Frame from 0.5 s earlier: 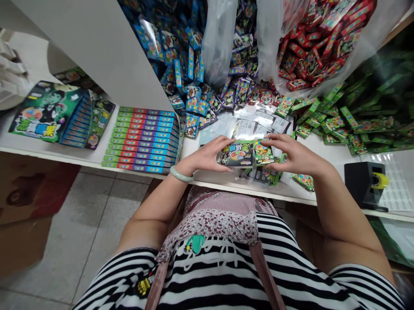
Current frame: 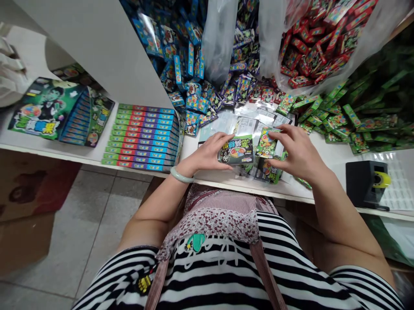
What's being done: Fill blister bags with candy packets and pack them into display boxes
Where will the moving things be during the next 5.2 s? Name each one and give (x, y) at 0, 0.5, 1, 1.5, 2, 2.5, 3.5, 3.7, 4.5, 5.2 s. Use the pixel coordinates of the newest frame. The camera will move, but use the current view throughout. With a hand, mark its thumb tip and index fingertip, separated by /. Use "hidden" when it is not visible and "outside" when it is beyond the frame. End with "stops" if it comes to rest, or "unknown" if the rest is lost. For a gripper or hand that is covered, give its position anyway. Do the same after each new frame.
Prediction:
printed black and green blister bag: (236, 150) (234, 150) (235, 154) (234, 154) (233, 155) (237, 151) (221, 149) (221, 148) (228, 147) (231, 147)
green candy packet: (267, 143) (262, 150) (261, 154) (261, 152) (263, 156) hidden hidden hidden hidden hidden
red candy packet: hidden hidden hidden hidden hidden hidden hidden hidden (284, 58) (300, 56)
left hand: (231, 170)/(236, 135) (231, 170)/(233, 133) (232, 172)/(235, 138) (230, 174)/(234, 137) (230, 174)/(234, 137) (233, 169)/(233, 136) (216, 161)/(215, 131) (216, 161)/(215, 130) (224, 158)/(225, 129) (227, 164)/(226, 132)
right hand: (268, 158)/(266, 135) (266, 164)/(260, 141) (265, 167)/(257, 147) (264, 170)/(257, 146) (266, 172)/(257, 148) (257, 162)/(253, 134) outside outside/(362, 3) (284, 62)/(291, 40) (300, 62)/(306, 47)

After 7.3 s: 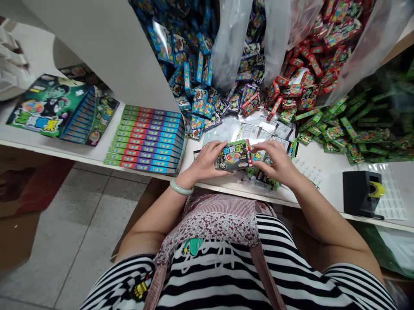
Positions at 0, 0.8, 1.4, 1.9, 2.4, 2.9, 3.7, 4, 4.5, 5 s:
printed black and green blister bag: (233, 156) (221, 151) (226, 155) (227, 158) (233, 159) (227, 159) (207, 164) (216, 154) (223, 156) (228, 156)
purple candy packet: hidden (253, 89) (262, 154) (262, 154) (252, 157) hidden hidden hidden hidden hidden
blue candy packet: (196, 127) (196, 127) (196, 127) (196, 127) (196, 127) (196, 127) (222, 132) (246, 144) (252, 148) (245, 152)
left hand: (231, 174)/(231, 142) (222, 169)/(216, 137) (226, 173)/(221, 142) (227, 176)/(224, 143) (231, 179)/(230, 145) (229, 176)/(223, 143) (212, 188)/(202, 148) (220, 173)/(210, 142) (223, 175)/(218, 142) (229, 175)/(225, 144)
right hand: (250, 165)/(247, 148) (255, 91)/(259, 90) (261, 147)/(264, 141) (259, 167)/(256, 139) (250, 175)/(240, 145) (239, 156)/(232, 146) (223, 124)/(227, 122) (247, 146)/(249, 135) (256, 161)/(249, 140) (247, 171)/(239, 144)

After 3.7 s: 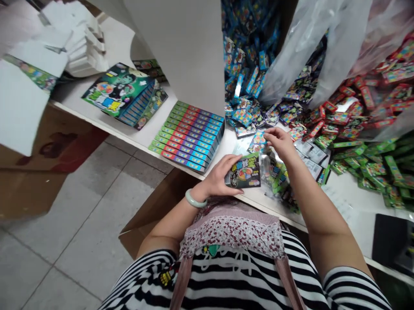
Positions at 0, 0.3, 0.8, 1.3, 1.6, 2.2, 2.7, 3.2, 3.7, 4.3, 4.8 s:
printed black and green blister bag: (244, 171) (250, 163) (256, 166) (261, 167) (267, 167) (272, 190) (275, 193) (275, 195) (275, 192) (268, 188) (281, 195)
blue candy packet: (258, 142) (278, 158) (290, 166) (284, 168) hidden hidden hidden hidden hidden hidden hidden
left hand: (243, 195)/(243, 155) (249, 182)/(247, 150) (252, 184)/(255, 151) (257, 186)/(262, 155) (265, 187)/(264, 153) (269, 179)/(270, 164) (276, 174)/(273, 171) (274, 176)/(269, 177) (271, 174)/(272, 172) (265, 168)/(264, 164) (278, 174)/(274, 172)
right hand: (262, 135)/(265, 134) (280, 161)/(283, 150) (290, 179)/(290, 157) (283, 188)/(280, 159) (277, 179)/(280, 163) (290, 180)/(291, 174) (291, 180)/(293, 180) (289, 182)/(290, 183) (301, 185)/(296, 177) (349, 208)/(348, 209) (306, 182)/(305, 184)

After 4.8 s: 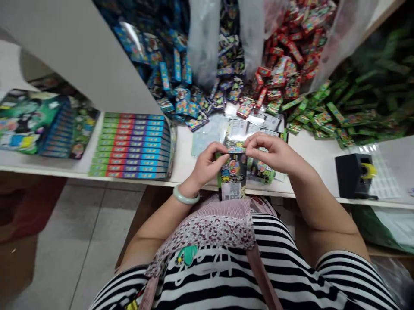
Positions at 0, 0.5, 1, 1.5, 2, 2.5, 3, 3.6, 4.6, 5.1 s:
printed black and green blister bag: (233, 175) (227, 174) (229, 173) (205, 149) (142, 126) (72, 113) (98, 126) (108, 130) (123, 125) hidden
left hand: (228, 155)/(225, 155) (227, 154)/(223, 154) (228, 169)/(228, 158) (200, 170)/(210, 164) (128, 143)/(132, 138) (131, 142)/(135, 138) (112, 141)/(118, 138) (96, 126)/(97, 133) (113, 136)/(104, 130) (98, 141)/(112, 138)
right hand: (245, 154)/(250, 156) (223, 150)/(232, 152) (227, 154)/(231, 150) (210, 142)/(212, 140) (151, 127)/(146, 113) (99, 118)/(74, 97) (123, 130)/(98, 119) (116, 139)/(109, 131) (130, 146)/(127, 138) (159, 122)/(165, 107)

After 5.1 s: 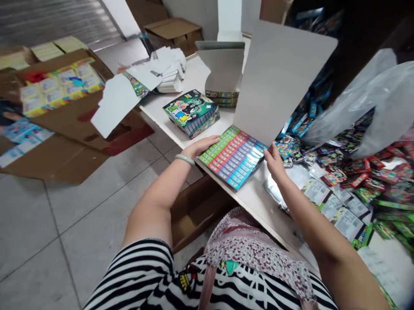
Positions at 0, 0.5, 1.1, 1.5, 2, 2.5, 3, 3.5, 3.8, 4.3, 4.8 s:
green cartoon display box: (234, 157) (228, 156) (228, 158) (232, 155) (233, 164) (233, 168) (232, 170) (229, 172) (228, 169) (235, 167) (233, 164)
left hand: (222, 140)/(225, 141) (221, 125)/(220, 129) (214, 156)/(213, 139) (212, 153)/(213, 147) (215, 176)/(211, 166) (214, 187)/(203, 169) (215, 202)/(205, 174) (212, 168)/(203, 140) (208, 147)/(206, 141) (214, 179)/(209, 163) (215, 184)/(209, 169)
right hand: (265, 150)/(271, 141) (263, 148)/(256, 145) (246, 176)/(261, 158) (238, 172)/(254, 154) (249, 177)/(259, 154) (256, 187)/(260, 170) (254, 195)/(259, 175) (252, 162)/(254, 143) (259, 152)/(258, 143) (259, 183)/(257, 162) (257, 183)/(253, 172)

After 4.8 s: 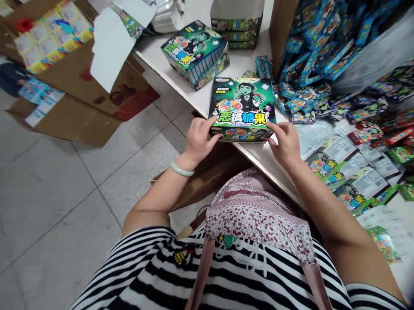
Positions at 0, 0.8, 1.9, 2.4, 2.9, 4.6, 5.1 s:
left hand: (221, 134)/(214, 117) (213, 134)/(210, 137) (215, 137)/(208, 127) (216, 140)/(222, 126) (215, 134)/(202, 108) unknown

